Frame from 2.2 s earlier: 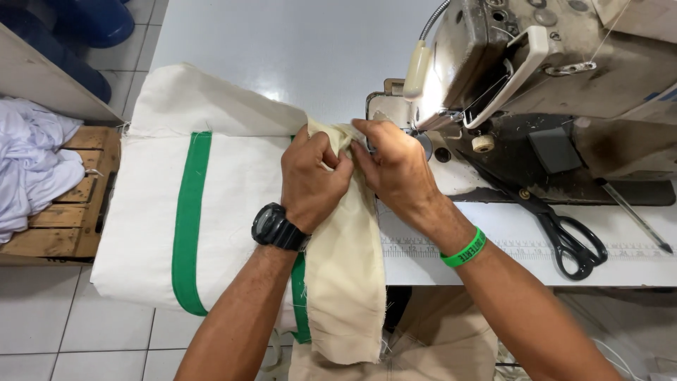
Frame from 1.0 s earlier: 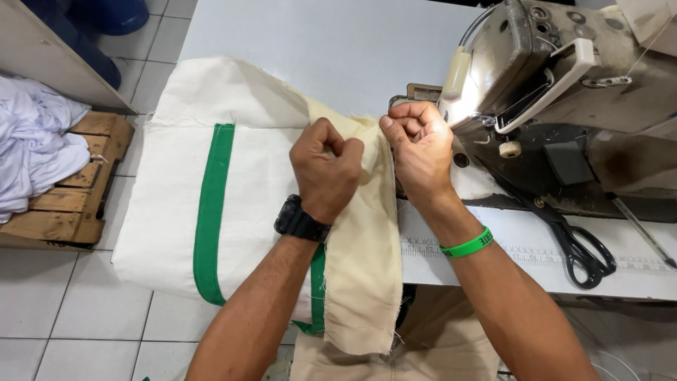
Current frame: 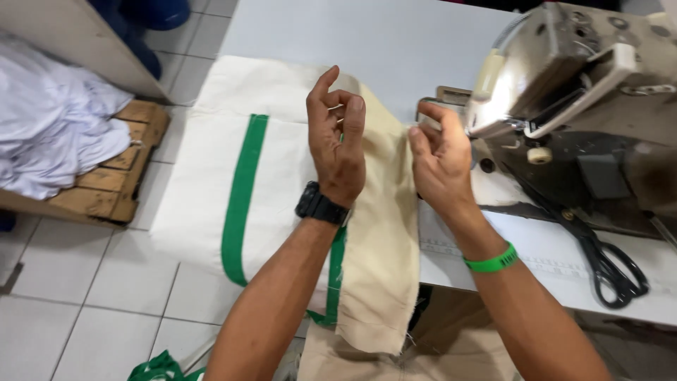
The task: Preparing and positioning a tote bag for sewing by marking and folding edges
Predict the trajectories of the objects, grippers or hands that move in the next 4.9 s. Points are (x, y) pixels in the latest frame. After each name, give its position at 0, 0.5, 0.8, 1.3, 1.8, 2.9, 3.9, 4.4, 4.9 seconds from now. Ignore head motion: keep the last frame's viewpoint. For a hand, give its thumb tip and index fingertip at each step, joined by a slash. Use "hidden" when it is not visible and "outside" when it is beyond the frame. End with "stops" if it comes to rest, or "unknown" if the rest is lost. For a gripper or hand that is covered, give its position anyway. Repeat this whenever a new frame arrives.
white tote bag with green handles and cream side strip: (288, 196) (288, 196) (288, 196) (286, 209) (240, 180) (255, 174) (251, 193) (259, 191) (267, 199)
left hand: (357, 103)/(335, 74) (321, 99)/(320, 94) (325, 96)/(322, 88) (319, 212)/(275, 194) (295, 154)/(278, 153) (320, 196)/(310, 166) (316, 271)/(296, 196) (312, 189)/(324, 180) (262, 343)/(264, 319)
right hand: (418, 129)/(424, 106) (453, 208)/(462, 183) (426, 227)/(431, 207) (391, 197)/(390, 174) (350, 365)/(323, 308) (414, 193)/(406, 194) (261, 197)/(290, 144) (514, 245)/(502, 215) (482, 202)/(508, 188)

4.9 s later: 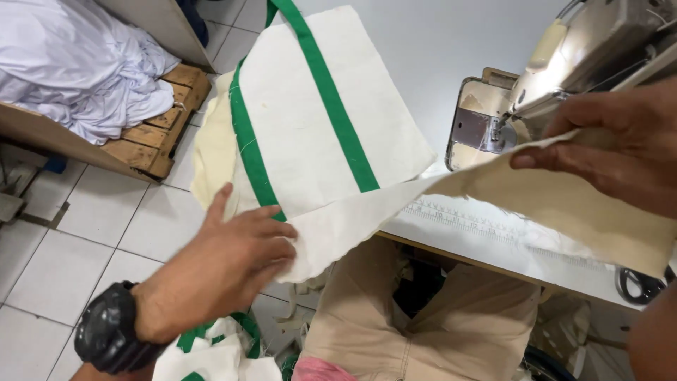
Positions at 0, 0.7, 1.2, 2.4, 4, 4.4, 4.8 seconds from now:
white tote bag with green handles and cream side strip: (307, 148) (297, 128) (302, 117) (330, 111) (327, 100) (310, 106) (305, 109)
left hand: (290, 273)/(293, 254) (296, 183)/(277, 170) (347, 174)/(334, 118) (395, 187)/(403, 165) (353, 203)/(365, 201) (327, 196)/(333, 197) (321, 213)/(338, 202)
right hand: (517, 168)/(545, 158) (442, 108)/(444, 96) (424, 143)/(440, 112) (535, 205)/(504, 194) (518, 261)/(531, 217) (555, 280)/(509, 256) (595, 262)/(565, 225)

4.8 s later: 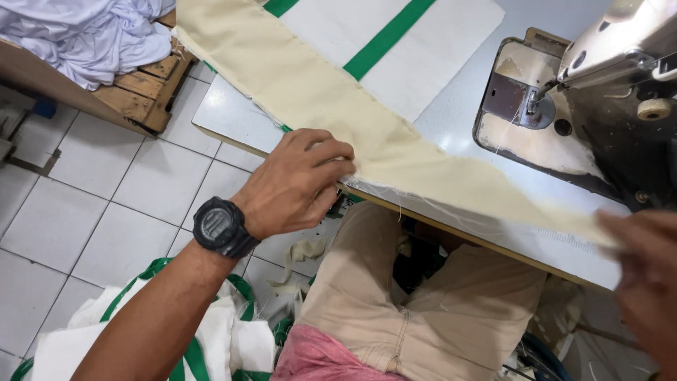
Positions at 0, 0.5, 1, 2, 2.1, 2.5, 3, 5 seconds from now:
white tote bag with green handles and cream side strip: (323, 58) (329, 46) (337, 59) (323, 65) (322, 65) (324, 64) (320, 62) (321, 37)
left hand: (332, 181)/(352, 170) (345, 166)/(355, 166) (359, 173)/(367, 159) (337, 170)/(354, 171) (352, 173)/(357, 172) (349, 168)/(352, 171) (351, 176)/(355, 172) (341, 206)/(367, 153)

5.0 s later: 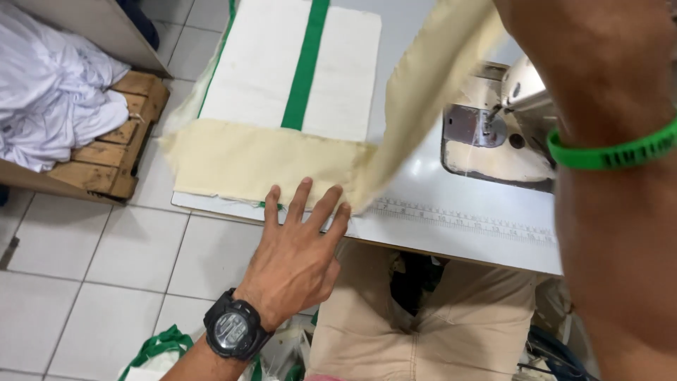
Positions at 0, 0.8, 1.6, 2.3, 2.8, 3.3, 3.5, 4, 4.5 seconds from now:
left hand: (330, 259)/(345, 205) (322, 256)/(342, 209) (322, 252)/(343, 211) (320, 257)/(346, 211) (323, 250)/(345, 211) (332, 248)/(345, 208) (330, 255)/(343, 221) (327, 244)/(347, 211) (322, 237)/(345, 206)
right hand: (489, 50)/(475, 38) (371, 170)/(371, 155) (356, 177)/(338, 170) (389, 64)/(399, 39) (421, 8)/(425, 10) (362, 9)/(367, 1) (351, 12)/outside (350, 15)/(365, 11) (339, 85)/(346, 59)

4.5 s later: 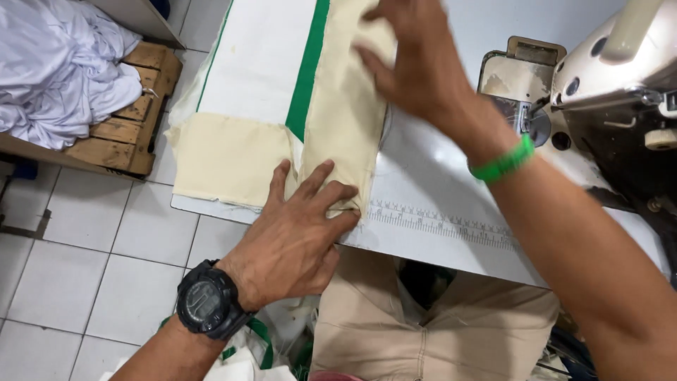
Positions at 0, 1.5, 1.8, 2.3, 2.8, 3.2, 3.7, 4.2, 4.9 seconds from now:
white tote bag with green handles and cream side strip: (284, 93) (278, 109) (277, 106) (299, 98) (323, 123) (323, 114) (308, 131) (324, 113) (320, 114)
left hand: (328, 252)/(354, 218) (320, 237)/(352, 220) (322, 237)/(350, 221) (349, 197)/(359, 147) (419, 242)/(428, 233) (419, 240)/(428, 222) (393, 5)/outside outside (409, 41)/(418, 19)
right hand: (351, 80)/(359, 51) (364, 238)/(359, 219) (366, 235)/(358, 214) (360, 233)/(376, 221) (429, 258)/(442, 240) (432, 259)/(441, 238) (426, 262)/(438, 244) (420, 258)/(432, 243) (425, 255)/(439, 241)

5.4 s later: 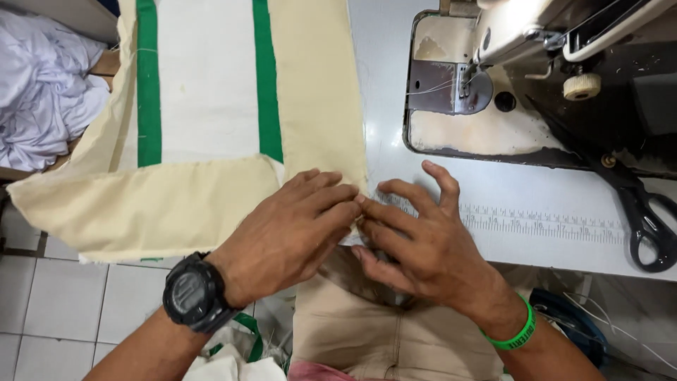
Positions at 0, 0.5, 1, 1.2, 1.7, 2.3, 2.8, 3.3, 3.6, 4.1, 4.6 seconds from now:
white tote bag with green handles and cream side strip: (217, 111) (218, 123) (219, 122) (221, 121) (221, 121) (217, 122) (212, 122) (218, 121) (228, 120) (233, 118) (220, 120)
left hand: (342, 233)/(357, 211) (346, 236)/(358, 224) (360, 246)/(356, 224) (356, 246)/(361, 228) (353, 244)/(362, 226) (353, 242)/(362, 229) (347, 241)/(356, 227) (354, 229)/(354, 224) (357, 232)/(355, 222) (351, 235)/(360, 227) (347, 247)/(359, 231)
right hand: (356, 242)/(368, 232) (379, 243)/(358, 224) (384, 225)/(361, 224) (390, 227)/(362, 224) (400, 222)/(390, 232) (371, 232)/(360, 219) (381, 214)/(362, 220) (378, 208)/(364, 211) (369, 208)/(371, 208) (370, 215)/(367, 215) (401, 217)/(374, 226)

